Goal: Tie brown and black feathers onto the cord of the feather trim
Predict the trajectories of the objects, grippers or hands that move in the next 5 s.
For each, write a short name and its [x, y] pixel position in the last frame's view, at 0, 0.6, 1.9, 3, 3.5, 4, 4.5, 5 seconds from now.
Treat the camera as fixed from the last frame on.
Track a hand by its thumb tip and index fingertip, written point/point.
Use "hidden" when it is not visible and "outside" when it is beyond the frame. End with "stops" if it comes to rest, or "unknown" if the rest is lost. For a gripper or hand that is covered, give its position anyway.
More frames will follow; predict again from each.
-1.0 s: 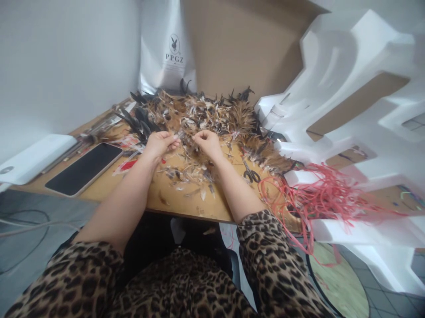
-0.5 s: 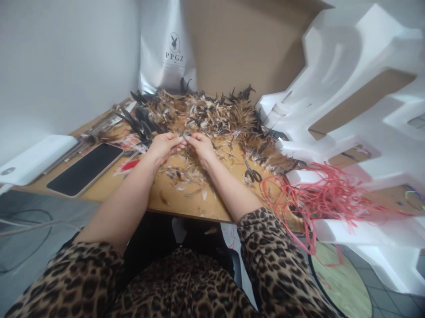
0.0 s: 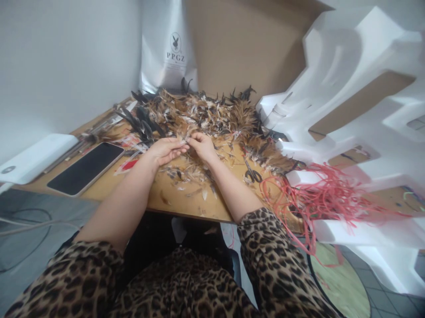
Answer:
bunch of brown feathers: [183, 133] [183, 131] [174, 126] [180, 130] [177, 128] [181, 130] [182, 133] [177, 129]
left hand: [185, 144]/[186, 144] [186, 143]/[186, 145] [178, 135]/[178, 137] [181, 141]/[183, 139] [184, 138]/[183, 139] [184, 142]/[185, 141] [186, 144]/[186, 143] [182, 139]/[180, 141]
right hand: [187, 138]/[191, 143] [187, 137]/[190, 141] [193, 147]/[194, 147] [187, 142]/[185, 143] [187, 140]/[188, 145] [189, 138]/[189, 139] [186, 137]/[187, 140] [188, 144]/[187, 145]

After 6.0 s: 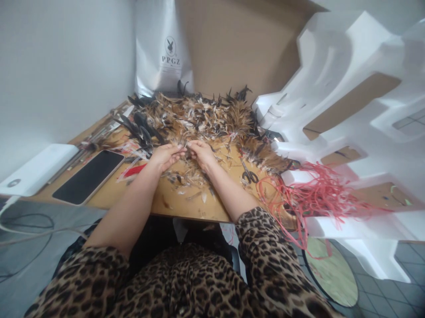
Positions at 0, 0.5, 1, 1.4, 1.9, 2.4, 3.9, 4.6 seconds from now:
bunch of brown feathers: [179, 138] [181, 138] [181, 138] [184, 139] [173, 132] [174, 132] [182, 141] [180, 138]
left hand: [183, 148]/[182, 148] [185, 149]/[185, 150] [186, 149]/[186, 150] [189, 150]/[188, 154] [175, 139]/[177, 140] [177, 141]/[178, 142] [190, 151]/[187, 153] [184, 147]/[182, 151]
right hand: [187, 144]/[189, 145] [186, 145]/[187, 146] [186, 144]/[189, 146] [187, 147]/[189, 146] [193, 147]/[192, 147] [188, 154]/[185, 154] [191, 151]/[190, 150] [190, 149]/[190, 150]

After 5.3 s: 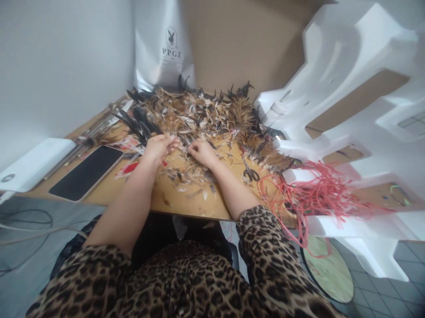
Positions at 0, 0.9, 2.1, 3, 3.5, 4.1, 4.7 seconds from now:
bunch of brown feathers: [172, 129] [178, 130] [183, 131] [174, 127] stops
left hand: [176, 137]/[177, 139] [181, 139]/[181, 139] [186, 143]/[184, 146] [179, 137]/[179, 140] stops
right hand: [190, 150]/[189, 151] [186, 144]/[188, 144] [187, 140]/[189, 140] [188, 145]/[188, 145] [190, 150]/[189, 152] [189, 145]/[190, 149] [187, 147]/[179, 142]

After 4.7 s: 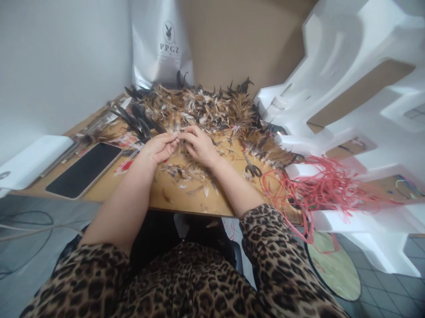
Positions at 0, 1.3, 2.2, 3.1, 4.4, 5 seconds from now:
bunch of brown feathers: [175, 124] [180, 128] [179, 127] [176, 125] [181, 128] [182, 128]
left hand: [178, 135]/[179, 133] [185, 140]/[183, 141] [183, 137]/[182, 139] [180, 134]/[180, 136] [183, 139]/[184, 139] [186, 141]/[184, 145]
right hand: [187, 143]/[178, 137] [186, 136]/[187, 137] [193, 150]/[194, 150] [186, 146]/[185, 147] [187, 132]/[192, 138] [186, 136]/[188, 139]

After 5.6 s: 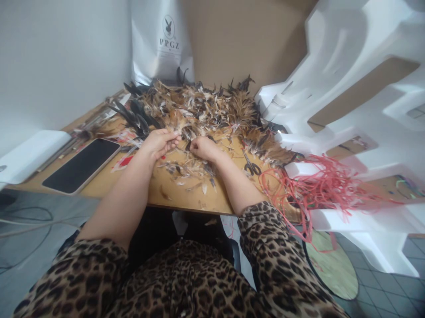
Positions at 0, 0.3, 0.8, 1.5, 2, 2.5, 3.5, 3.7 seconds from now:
bunch of brown feathers: [175, 122] [173, 121] [176, 122] [175, 121] [180, 124] [181, 126] [183, 126] [184, 126]
left hand: [180, 134]/[177, 136] [179, 133]/[177, 134] [180, 134]/[180, 133] [177, 131]/[178, 130] [182, 136]/[183, 137] [185, 139]/[184, 140] [188, 139]/[186, 143] [190, 143]/[186, 145]
right hand: [194, 150]/[192, 152] [190, 143]/[191, 143] [189, 138]/[191, 137] [182, 135]/[184, 134] [186, 129]/[191, 134] [184, 130]/[189, 134] [185, 134]/[188, 135] [185, 136]/[189, 138]

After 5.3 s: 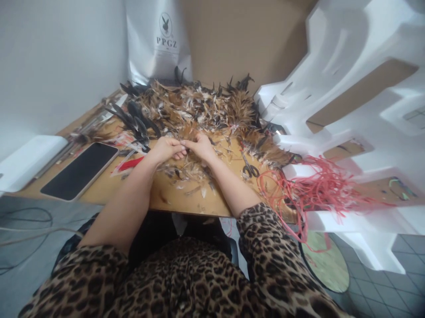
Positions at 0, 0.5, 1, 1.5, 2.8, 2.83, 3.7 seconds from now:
bunch of brown feathers: [187, 133] [170, 123] [177, 127] [184, 132] [182, 128] [181, 127] [175, 126]
left hand: [187, 148]/[185, 151] [174, 132]/[176, 134] [182, 140]/[182, 142] [186, 145]/[185, 148] [185, 141]/[185, 143] [186, 141]/[185, 143] [180, 137]/[179, 139]

